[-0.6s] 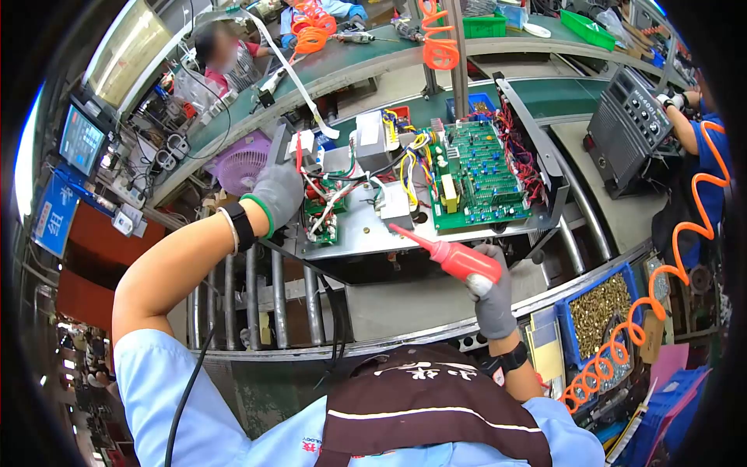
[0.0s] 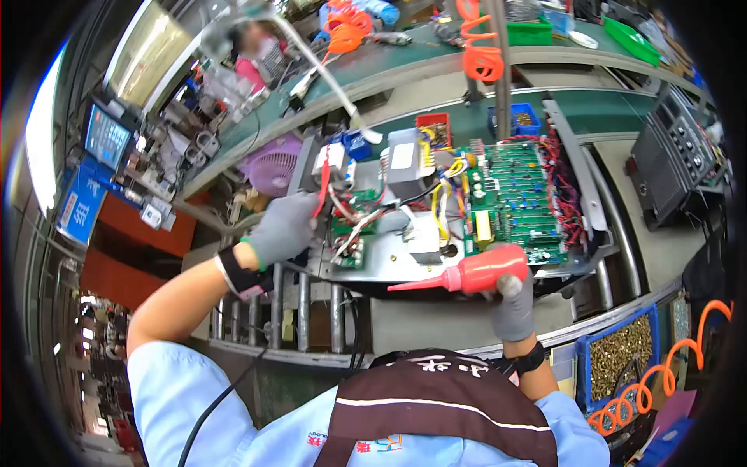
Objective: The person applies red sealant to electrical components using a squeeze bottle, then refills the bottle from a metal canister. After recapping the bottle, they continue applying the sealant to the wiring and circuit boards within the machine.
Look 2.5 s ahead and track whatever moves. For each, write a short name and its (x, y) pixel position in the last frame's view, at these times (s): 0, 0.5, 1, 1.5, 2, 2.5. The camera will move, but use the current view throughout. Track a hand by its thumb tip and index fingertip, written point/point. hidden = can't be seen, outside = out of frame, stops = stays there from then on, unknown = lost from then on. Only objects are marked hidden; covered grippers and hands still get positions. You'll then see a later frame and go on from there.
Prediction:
red squeeze bottle: (484, 271) (405, 238) (342, 230) (314, 261) (322, 253) (323, 254)
left hand: (312, 219)/(324, 206) (274, 186)/(284, 167) (272, 235)/(280, 216) (271, 235)/(279, 215) (269, 235)/(279, 213) (259, 232)/(276, 214)
right hand: (500, 275)/(491, 251) (411, 236)/(422, 220) (340, 226)/(361, 216) (304, 271)/(327, 241) (312, 266)/(332, 236) (317, 266)/(329, 238)

